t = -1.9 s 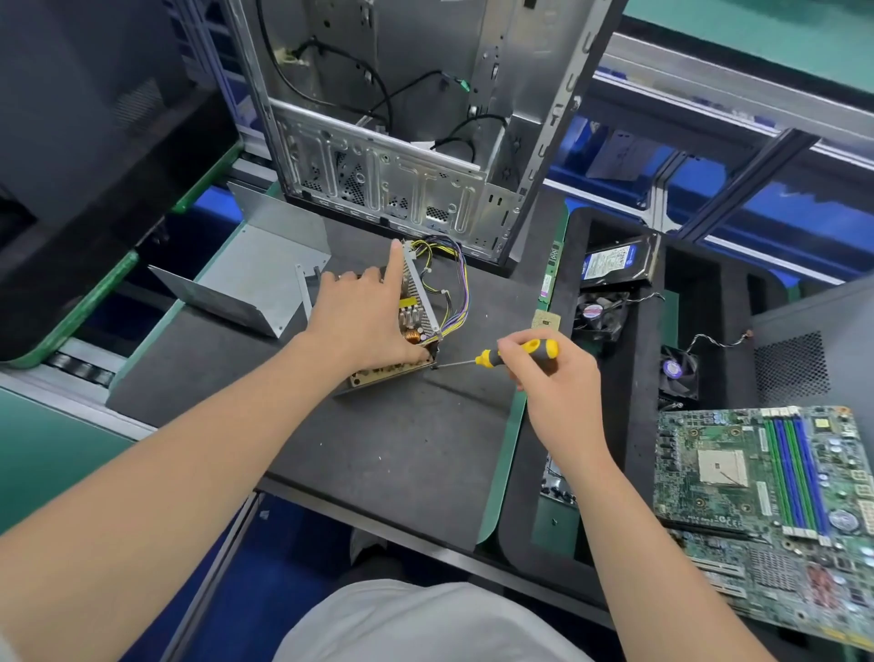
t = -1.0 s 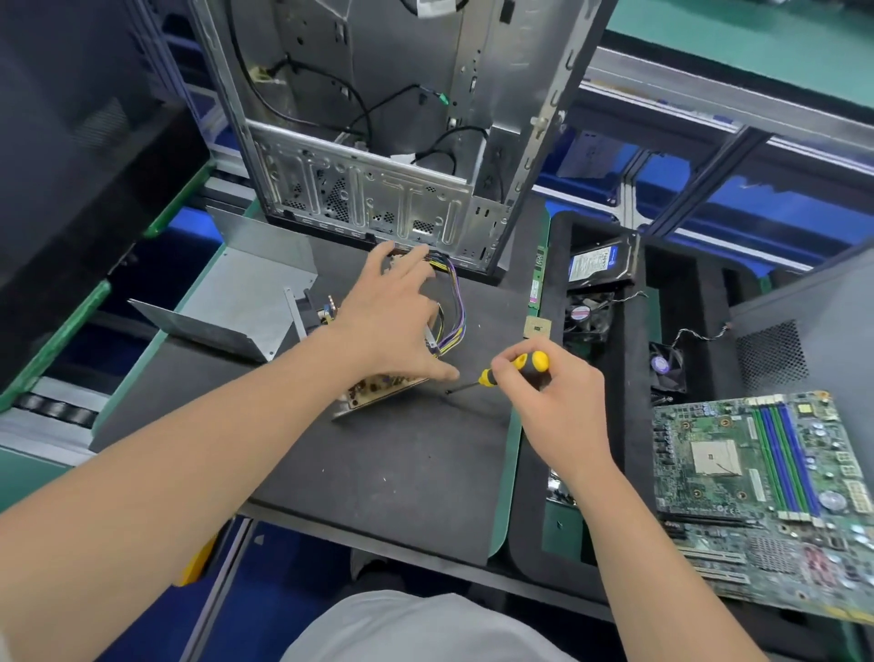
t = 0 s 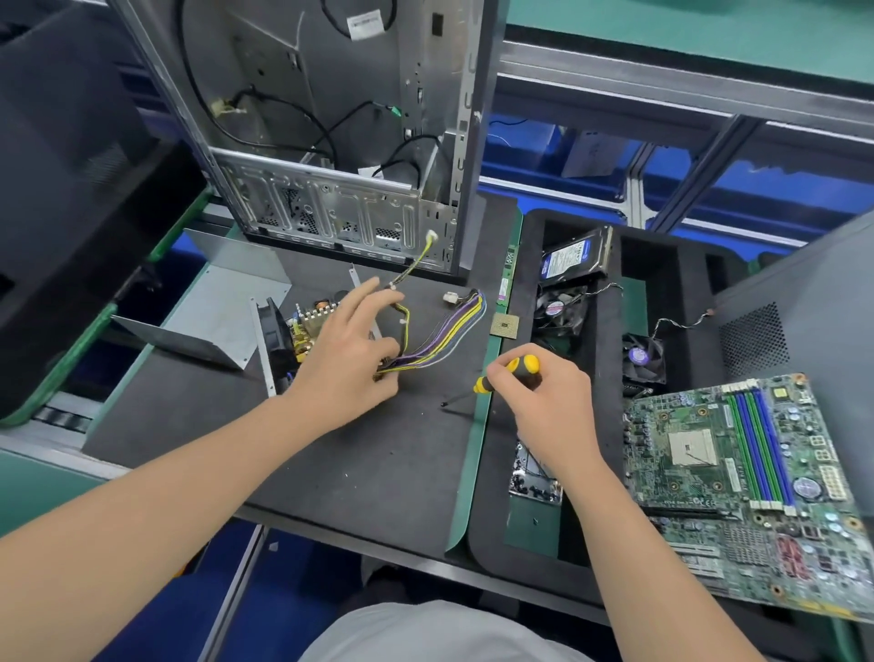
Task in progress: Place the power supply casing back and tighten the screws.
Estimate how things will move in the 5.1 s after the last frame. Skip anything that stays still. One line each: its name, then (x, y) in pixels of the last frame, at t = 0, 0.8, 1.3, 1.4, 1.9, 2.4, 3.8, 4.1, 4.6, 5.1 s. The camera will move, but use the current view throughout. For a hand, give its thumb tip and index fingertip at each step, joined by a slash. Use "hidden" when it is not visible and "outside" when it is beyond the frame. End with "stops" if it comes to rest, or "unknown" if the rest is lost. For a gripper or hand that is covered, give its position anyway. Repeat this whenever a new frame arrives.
power supply unit with cable bundle: (311, 341) (311, 350) (304, 352) (309, 352) (335, 360) (331, 364) (342, 387) stops
yellow and black screwdriver: (494, 379) (488, 384) (491, 386) (489, 385) (484, 381) (475, 370) (439, 354) (426, 355) (419, 349) (417, 345)
left hand: (389, 377)/(382, 371) (395, 371)/(382, 362) (407, 364)/(393, 363) (413, 362)/(395, 369) (345, 317)/(323, 337) (352, 307)/(329, 291) (395, 354)/(387, 345) (388, 351)/(399, 353) (386, 344)/(381, 352) (388, 343)/(396, 349)
right hand: (495, 369)/(495, 381) (489, 375)/(487, 385) (492, 376)/(490, 388) (489, 375)/(489, 386) (485, 370)/(484, 382) (479, 361)/(474, 372) (439, 354)/(433, 359) (419, 355)/(417, 357) (413, 349)/(411, 351) (408, 344)/(408, 348)

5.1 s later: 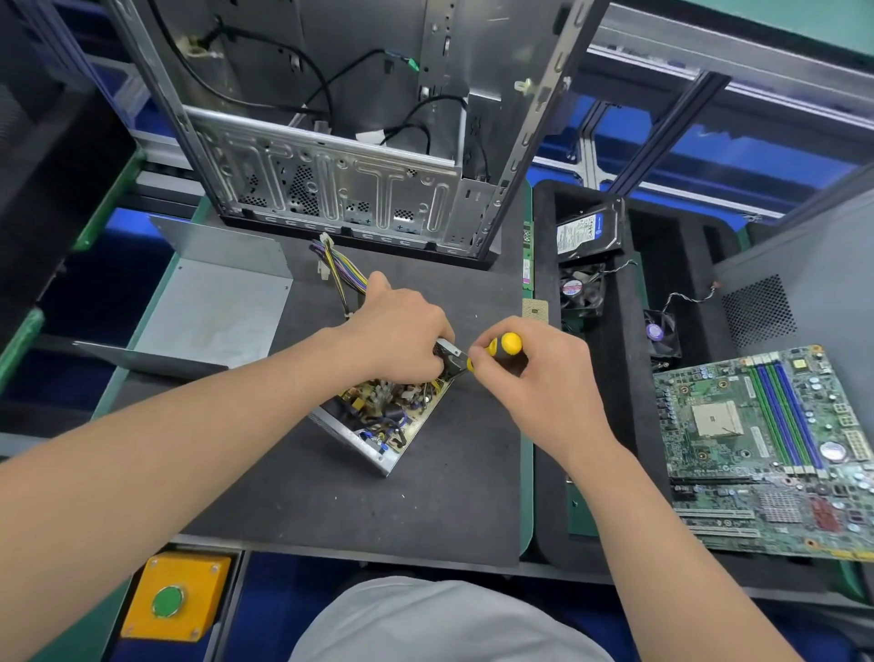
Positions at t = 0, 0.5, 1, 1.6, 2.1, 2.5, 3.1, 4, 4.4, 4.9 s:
yellow and black screwdriver: (489, 354) (492, 346) (475, 344) (478, 343) (465, 338) (474, 341) (480, 339) (483, 340) (482, 338) (483, 345)
left hand: (435, 346)/(437, 350) (444, 354)/(445, 351) (472, 365)/(441, 364) (470, 374)/(469, 356) (482, 377)/(470, 361) (481, 379)/(449, 370) (485, 373)/(468, 357) (478, 375)/(461, 368) (481, 373)/(461, 364) (486, 373)/(470, 354)
right hand: (478, 353)/(480, 358) (455, 347)/(490, 359) (469, 352)/(465, 339) (455, 351)/(484, 343) (457, 345)/(461, 335) (463, 362)/(457, 341) (465, 350)/(477, 337) (458, 357)/(483, 340) (464, 347)/(485, 340) (478, 354)/(470, 342)

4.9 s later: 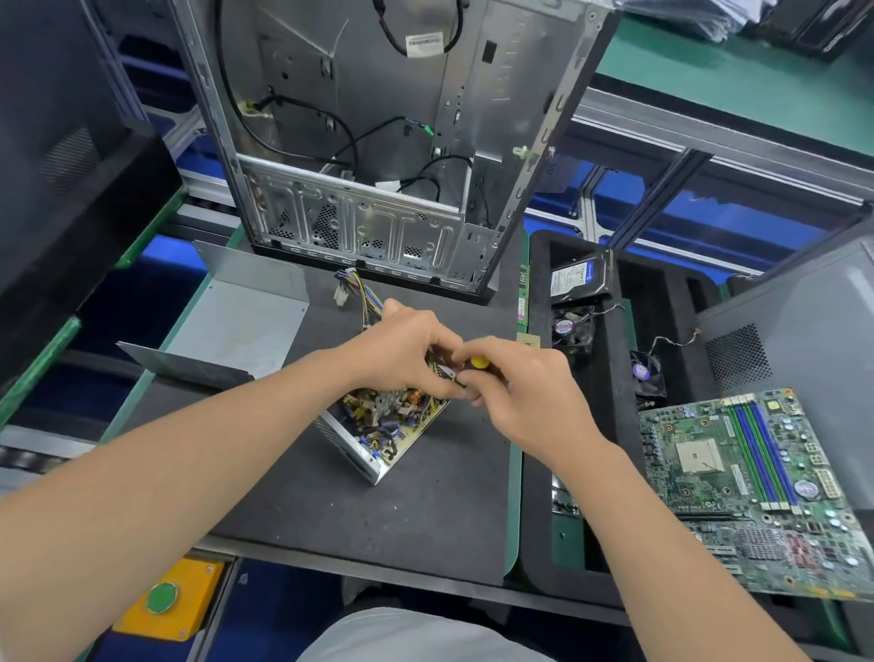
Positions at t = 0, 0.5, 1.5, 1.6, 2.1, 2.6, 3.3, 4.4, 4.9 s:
power supply unit with cable bundle: (382, 412) (380, 411) (379, 410) (379, 410) (386, 416) (390, 415) (405, 399) stops
yellow and black screwdriver: (475, 363) (473, 361) (479, 370) (490, 373) hidden hidden hidden (438, 326) (498, 315)
left hand: (477, 389)/(464, 372) (475, 389)/(459, 387) (450, 388)/(459, 369) (441, 380)/(460, 372) (428, 372)/(435, 349) (433, 359)/(429, 345) (395, 337)/(417, 318) (372, 351)/(376, 359) (444, 284)/(463, 232)
right hand: (471, 371)/(463, 359) (456, 377)/(455, 353) (477, 366)/(474, 351) (490, 361)/(488, 346) (477, 419)/(450, 420) (470, 423)/(449, 394) (492, 371)/(479, 357) (417, 356)/(405, 318) (478, 315)/(487, 328)

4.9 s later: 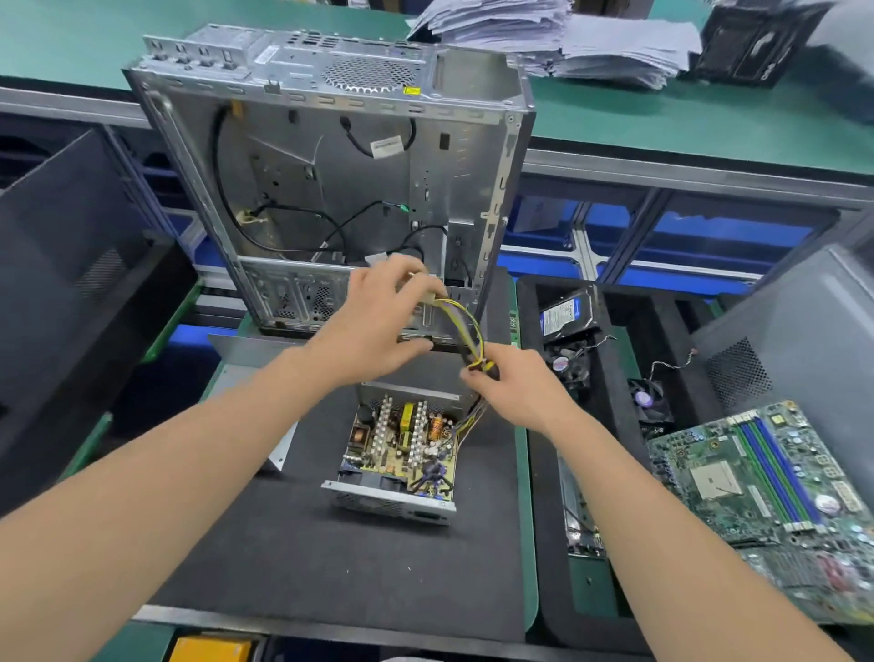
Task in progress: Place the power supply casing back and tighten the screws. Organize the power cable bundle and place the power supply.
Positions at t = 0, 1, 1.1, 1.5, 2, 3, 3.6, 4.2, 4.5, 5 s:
power supply unit with cable bundle: (399, 455) (410, 464) (410, 464) (410, 464) (408, 467) (408, 464) (411, 473) (400, 465) (392, 477) (392, 477)
yellow and black screwdriver: (483, 366) (490, 364) (527, 422) (519, 427) (520, 429) (499, 430) (495, 373) (476, 428) (480, 450) (480, 450)
U-shaped metal power supply cover: (246, 382) (246, 382) (246, 382) (246, 382) (246, 382) (246, 382) (246, 382) (246, 382) (246, 382) (237, 410)
left hand: (429, 345)/(439, 297) (457, 405)/(436, 394) (458, 404)/(435, 392) (470, 428)/(435, 394) (464, 429)/(438, 397) (462, 406)/(451, 386) (465, 418)/(421, 397) (433, 411)/(401, 387) (408, 389)/(395, 346) (248, 462)/(237, 447)
right hand: (464, 369)/(475, 379) (473, 376)/(470, 367) (470, 397)/(474, 405) (466, 408)/(463, 405) (468, 413)/(468, 413) (460, 396)/(462, 400) (501, 369)/(502, 371) (465, 442)/(483, 433) (472, 397)/(470, 393) (376, 372)/(365, 369)

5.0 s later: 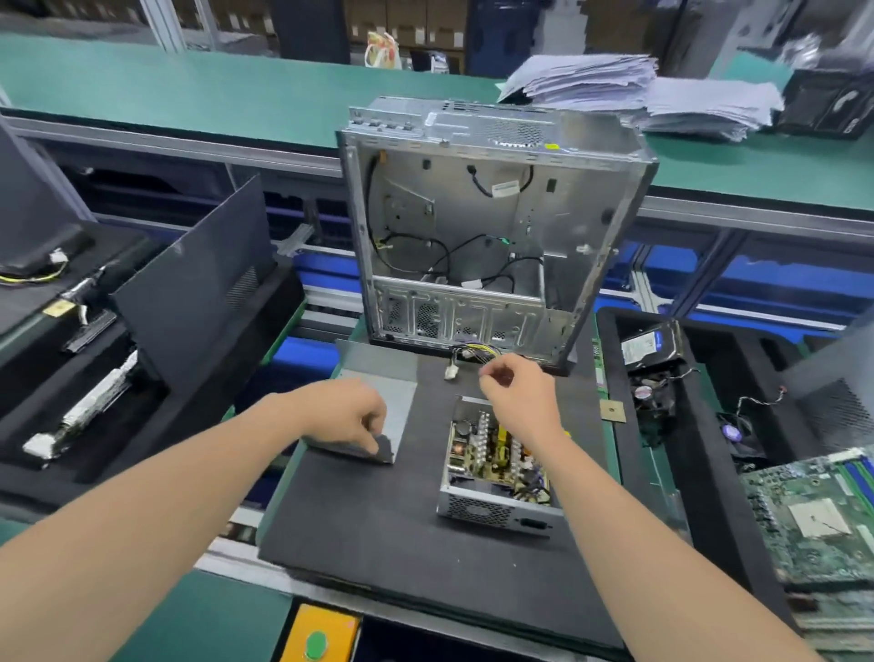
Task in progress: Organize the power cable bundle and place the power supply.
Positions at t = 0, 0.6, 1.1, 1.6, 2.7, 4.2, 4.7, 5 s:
power supply unit with cable bundle: (500, 467) (500, 467) (500, 467) (500, 467) (500, 467) (498, 507) stops
U-shaped metal power supply cover: (371, 403) (439, 331) (497, 360) (509, 385) (504, 441) (502, 447) stops
left hand: (375, 449)/(367, 435) (396, 277)/(409, 289) (454, 333)/(465, 343) (479, 344)/(489, 365) (479, 400)/(492, 421) (484, 384)/(446, 407) (484, 391)/(467, 401) (489, 396)/(471, 405)
right hand: (488, 379)/(479, 376) (496, 327)/(493, 325) (549, 345)/(555, 332) (558, 373)/(555, 377) (549, 434)/(543, 433) (523, 440)/(544, 427) stops

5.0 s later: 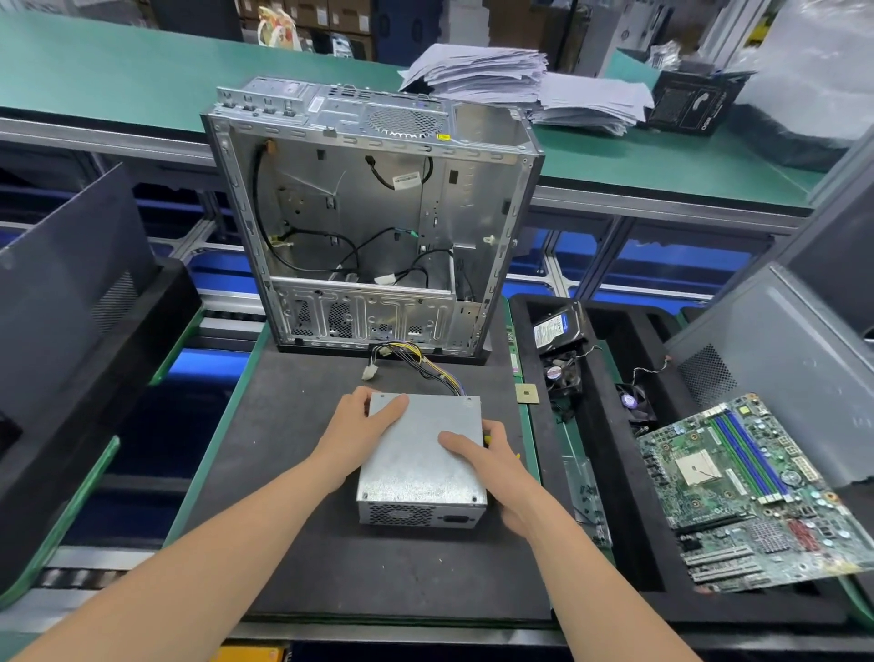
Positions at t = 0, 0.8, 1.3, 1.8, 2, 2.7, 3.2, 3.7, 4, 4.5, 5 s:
power supply unit with cable bundle: (422, 508) (426, 507) (425, 507) (426, 507) (425, 505) (413, 416) (413, 402) (402, 403) (404, 422) (403, 424) (385, 444)
U-shaped metal power supply cover: (423, 448) (423, 449) (424, 445) (424, 455) (424, 456) (403, 437) (405, 455) (401, 472) (401, 491) (402, 495) (401, 502)
left hand: (405, 394)/(388, 405) (378, 398)/(386, 410) (378, 394)/(396, 388) (382, 401)/(399, 400) (378, 398)/(386, 399) (369, 373)/(362, 368) (351, 391)/(370, 401) (350, 416)/(366, 390) (345, 420)/(365, 396) (344, 410)/(356, 384) (342, 411)/(367, 396)
right hand: (439, 436)/(464, 423) (453, 420)/(465, 407) (454, 408)/(463, 410) (453, 412)/(463, 418) (457, 411)/(451, 419) (444, 377)/(450, 375) (443, 400)/(448, 389) (445, 442)/(451, 367) (440, 465)/(442, 390) (457, 410)/(453, 384) (460, 427)/(440, 392)

